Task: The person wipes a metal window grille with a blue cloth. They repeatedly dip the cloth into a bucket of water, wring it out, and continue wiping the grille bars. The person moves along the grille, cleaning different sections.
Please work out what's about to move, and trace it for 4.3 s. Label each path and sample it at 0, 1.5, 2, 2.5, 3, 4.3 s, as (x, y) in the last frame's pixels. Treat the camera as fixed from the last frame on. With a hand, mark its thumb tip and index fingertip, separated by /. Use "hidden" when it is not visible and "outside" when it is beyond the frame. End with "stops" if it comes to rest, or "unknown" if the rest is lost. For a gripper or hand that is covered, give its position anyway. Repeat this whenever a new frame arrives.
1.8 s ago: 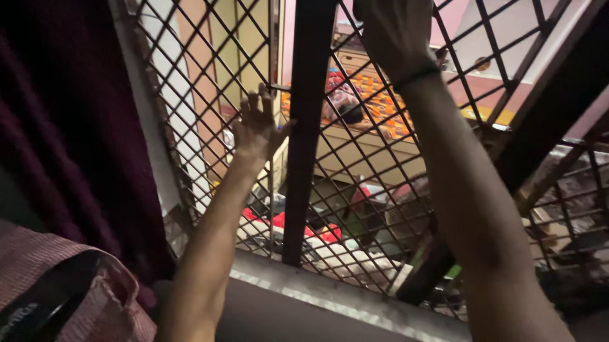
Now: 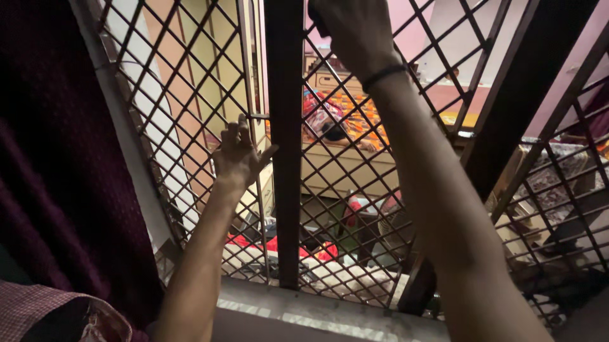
dark blue cloth: (318, 15) (447, 166) (381, 204) (334, 196) (363, 20) (321, 30)
left hand: (277, 148)/(238, 118) (292, 183)/(270, 144) (381, 222)/(368, 201) (323, 160)/(318, 163) outside (328, 31)/(315, 11)
right hand: (336, 21)/(325, 14) (422, 197)/(435, 158) (413, 198)/(387, 180) (426, 208)/(419, 201) (481, 90)/(509, 63) (483, 100)/(497, 91)

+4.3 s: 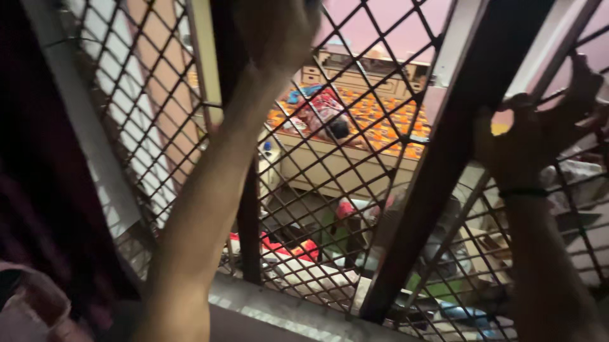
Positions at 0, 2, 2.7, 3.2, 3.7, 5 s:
dark blue cloth: (310, 10) outside (383, 46) outside outside hidden
left hand: (317, 11)/outside outside (388, 75)/(382, 25) unknown
right hand: (491, 110)/(509, 101) (511, 113)/(561, 93) (532, 111)/(585, 86) (518, 108)/(572, 90) (522, 110)/(571, 93) (517, 107)/(582, 85)

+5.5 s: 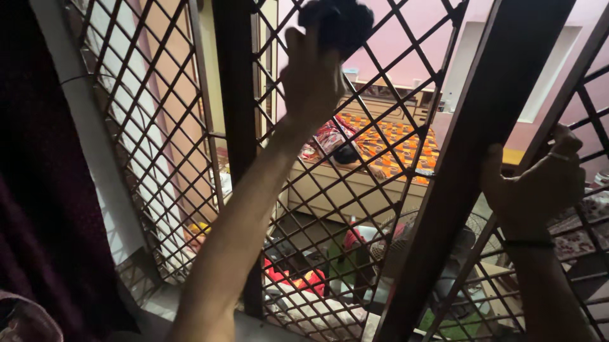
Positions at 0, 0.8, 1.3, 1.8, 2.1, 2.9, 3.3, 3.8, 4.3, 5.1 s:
dark blue cloth: (336, 24) (414, 143) outside (394, 91) (405, 136) outside (375, 70) (398, 103) outside (345, 21)
left hand: (336, 57)/(336, 49) (384, 173)/(382, 173) outside (401, 129)/(393, 110) (399, 159)/(397, 137) (375, 23)/outside (397, 100)/(387, 48) (399, 146)/(409, 91) outside (359, 57)/outside
right hand: (503, 157)/(545, 139) (511, 150)/(577, 135) (512, 150)/(578, 132) (516, 143)/(584, 130) (518, 149)/(588, 132) (523, 158)/(596, 143) (521, 155)/(590, 144) (514, 138)/(588, 119) (500, 147)/(563, 128) (516, 142)/(579, 129)

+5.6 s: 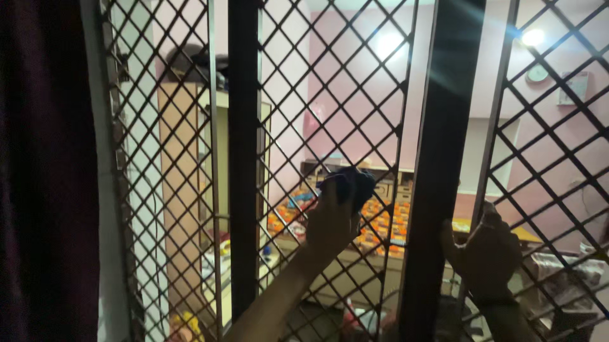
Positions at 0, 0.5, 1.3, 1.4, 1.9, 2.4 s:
dark blue cloth: (348, 187) (311, 126) (315, 113) (329, 130) (379, 200) (321, 117)
left hand: (359, 213)/(353, 180) (311, 149)/(312, 121) (317, 135)/(311, 112) (327, 149)/(320, 132) (377, 219)/(382, 198) (319, 141)/(314, 138)
right hand: (448, 220)/(490, 204) (443, 235)/(480, 216) (447, 232)/(485, 216) (449, 231)/(487, 214) (449, 231)/(490, 215) (445, 232)/(480, 213)

